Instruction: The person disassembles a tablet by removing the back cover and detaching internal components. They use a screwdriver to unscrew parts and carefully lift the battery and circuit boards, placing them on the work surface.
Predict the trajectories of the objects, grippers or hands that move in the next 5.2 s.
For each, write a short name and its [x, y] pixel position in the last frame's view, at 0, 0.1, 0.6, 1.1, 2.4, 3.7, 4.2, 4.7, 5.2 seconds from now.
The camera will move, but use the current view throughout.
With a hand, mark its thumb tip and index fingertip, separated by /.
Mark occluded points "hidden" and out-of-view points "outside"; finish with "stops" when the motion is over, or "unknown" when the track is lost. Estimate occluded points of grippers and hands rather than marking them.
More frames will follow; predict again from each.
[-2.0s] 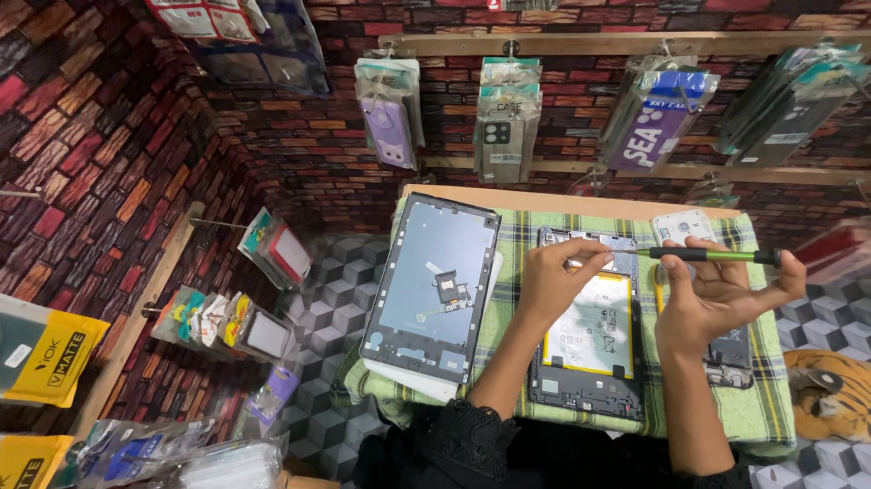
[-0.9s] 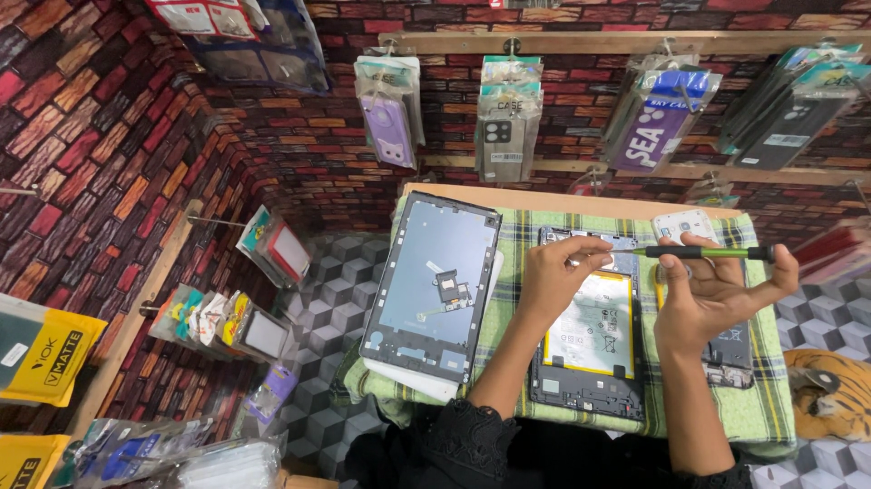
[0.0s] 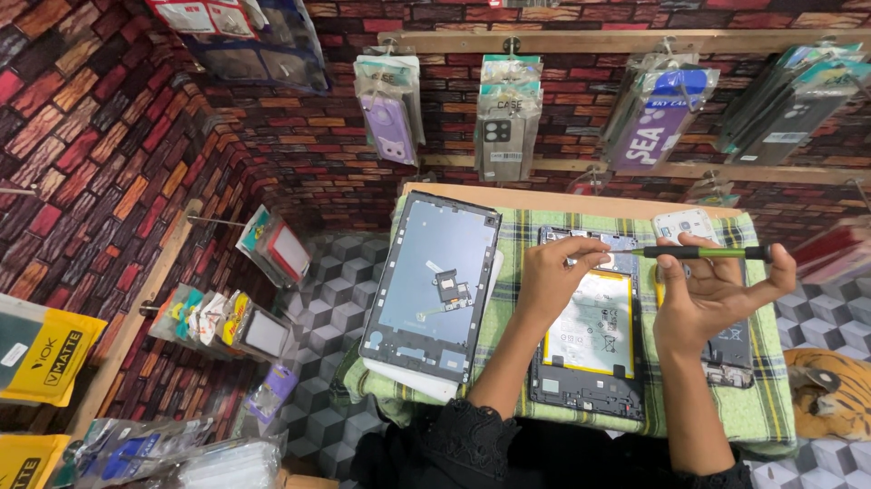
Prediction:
green and black precision screwdriver: [695, 253] [695, 253] [700, 249] [681, 207] [686, 210] [675, 218] stops
left hand: [607, 257]/[606, 247] [607, 257]/[606, 247] [577, 234]/[575, 225] [575, 248]/[572, 242] [592, 268]/[587, 254] stops
right hand: [667, 261]/[761, 256] [667, 262]/[760, 256] [673, 255]/[768, 252] [656, 215]/[729, 187] [663, 210]/[754, 199] [655, 217]/[713, 202] [654, 223]/[708, 205] [665, 224]/[708, 203] [659, 216]/[712, 196]

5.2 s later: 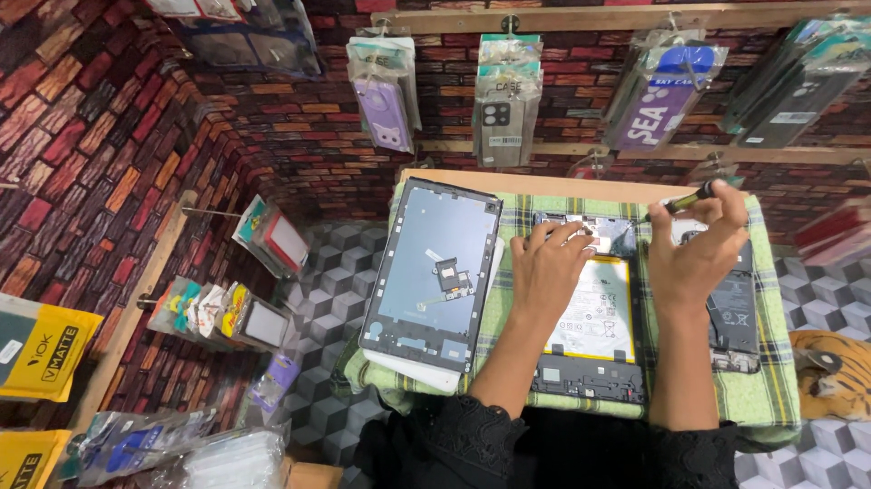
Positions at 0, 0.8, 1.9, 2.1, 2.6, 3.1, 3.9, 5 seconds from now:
left hand: [590, 252]/[590, 241] [593, 253]/[592, 243] [595, 253]/[594, 241] [595, 252]/[594, 241] [595, 253]/[594, 242] [579, 264]/[586, 242] [455, 325]/[458, 312] [445, 305]/[450, 294]

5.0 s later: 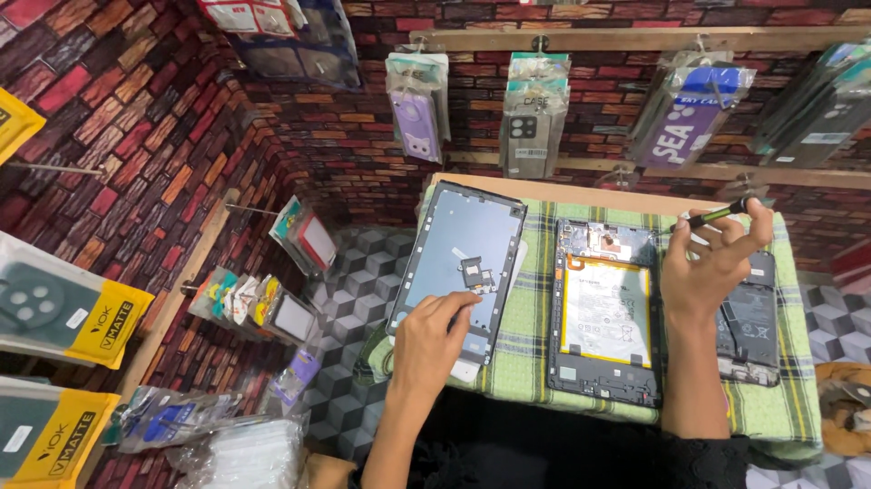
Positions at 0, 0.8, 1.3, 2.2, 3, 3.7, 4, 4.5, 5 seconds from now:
green and black precision screwdriver: [708, 217] [709, 219] [710, 220] [710, 221] [705, 227] [684, 232] stops
left hand: [468, 308]/[473, 298] [536, 300]/[545, 284] [462, 319]/[466, 310] [477, 323]/[474, 317] [605, 244]/[600, 235] [603, 250]/[592, 235] [604, 250]/[592, 236] [603, 247]/[590, 228] [598, 249]/[598, 235]
right hand: [684, 219]/[749, 205] [684, 225]/[753, 209] [687, 223]/[754, 210] [688, 223]/[754, 210] [684, 227]/[759, 218] [660, 236]/[744, 221] [660, 238]/[746, 223] [650, 244]/[730, 230] [657, 241]/[737, 227]

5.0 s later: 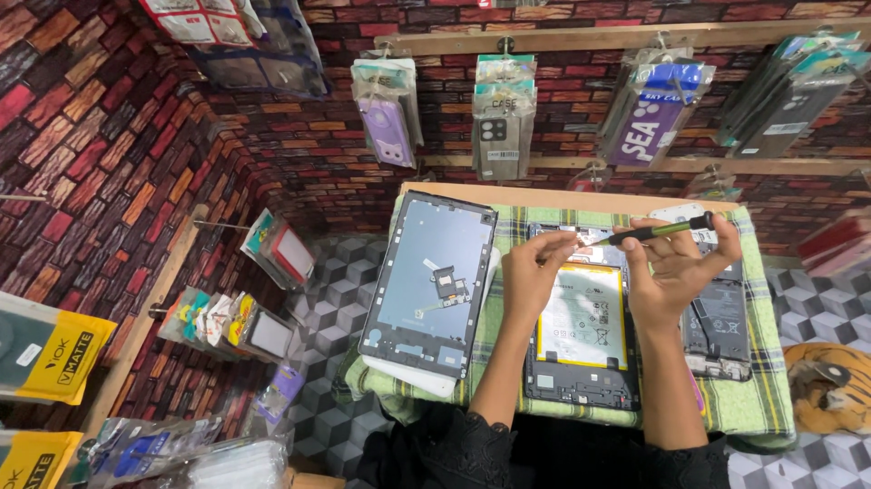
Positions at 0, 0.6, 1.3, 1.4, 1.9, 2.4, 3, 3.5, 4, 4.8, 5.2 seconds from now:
green and black precision screwdriver: [652, 232] [653, 231] [655, 234] [653, 236] [653, 234] [653, 234] [656, 235] [658, 235] [654, 233] [638, 219] [621, 212]
left hand: [573, 248]/[572, 234] [580, 249]/[581, 240] [583, 251]/[581, 243] [583, 251]/[582, 243] [576, 250]/[584, 240] [575, 248]/[578, 236] [574, 247]/[576, 231] [577, 244]/[580, 232] [578, 243]/[582, 229] [546, 229]/[557, 224] [547, 231]/[558, 224]
right hand: [628, 238]/[703, 221] [629, 235]/[708, 219] [629, 238]/[710, 224] [625, 238]/[705, 225] [624, 241]/[701, 229] [627, 236]/[709, 222] [628, 235]/[713, 222] [627, 235]/[714, 226] [628, 240]/[705, 227] [616, 224]/[680, 202] [607, 214]/[658, 186]

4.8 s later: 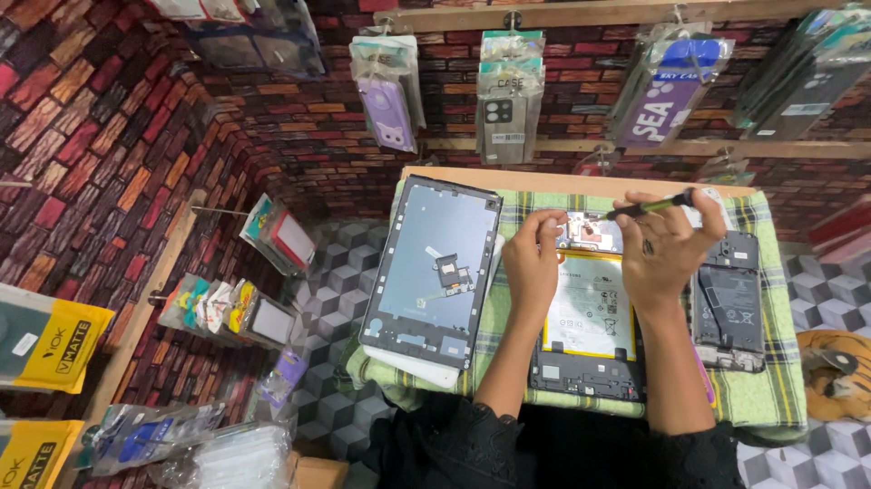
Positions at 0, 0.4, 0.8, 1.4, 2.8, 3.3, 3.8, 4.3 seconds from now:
green and black precision screwdriver: [645, 208] [629, 201] [625, 201] [613, 191] [610, 197] [617, 197] [622, 195] [619, 203]
left hand: [550, 218]/[561, 213] [551, 221]/[562, 214] [553, 222]/[563, 215] [560, 221]/[567, 215] [559, 229]/[564, 221] [559, 230]/[565, 222] [572, 240]/[575, 229] [457, 286]/[445, 252]
right hand: [623, 214]/[690, 190] [613, 203]/[668, 173] [611, 204]/[661, 175] [610, 197]/[647, 160] [606, 205]/[635, 171] [604, 198]/[651, 168] [617, 204]/[661, 175] [603, 204]/[656, 182]

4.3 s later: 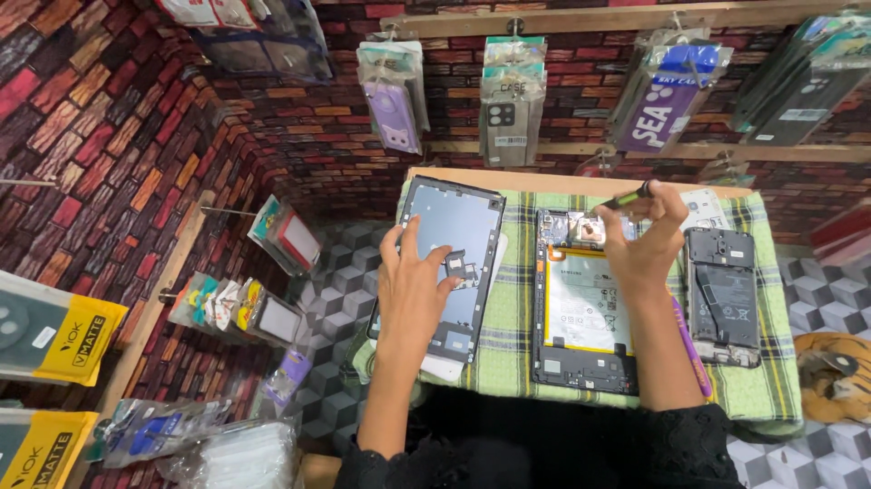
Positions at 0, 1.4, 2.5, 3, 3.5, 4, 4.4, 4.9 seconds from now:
green and black precision screwdriver: [618, 202] [607, 198] [621, 197] [648, 200] [654, 198] stops
small black and silver board cover: [459, 268] [547, 218] [555, 226] [541, 239] [565, 233] [558, 238] [571, 258] [567, 254]
left hand: [458, 283]/[446, 250] [532, 220]/[527, 219] [542, 232]/[548, 209] [551, 232]/[553, 220] [548, 229]/[560, 221] [534, 240]/[555, 220] [591, 267]/[578, 227] [585, 268]/[579, 231]
right hand: [602, 203]/[655, 182] [592, 211]/[643, 180] [607, 203]/[659, 179] [636, 192]/[711, 181] stops

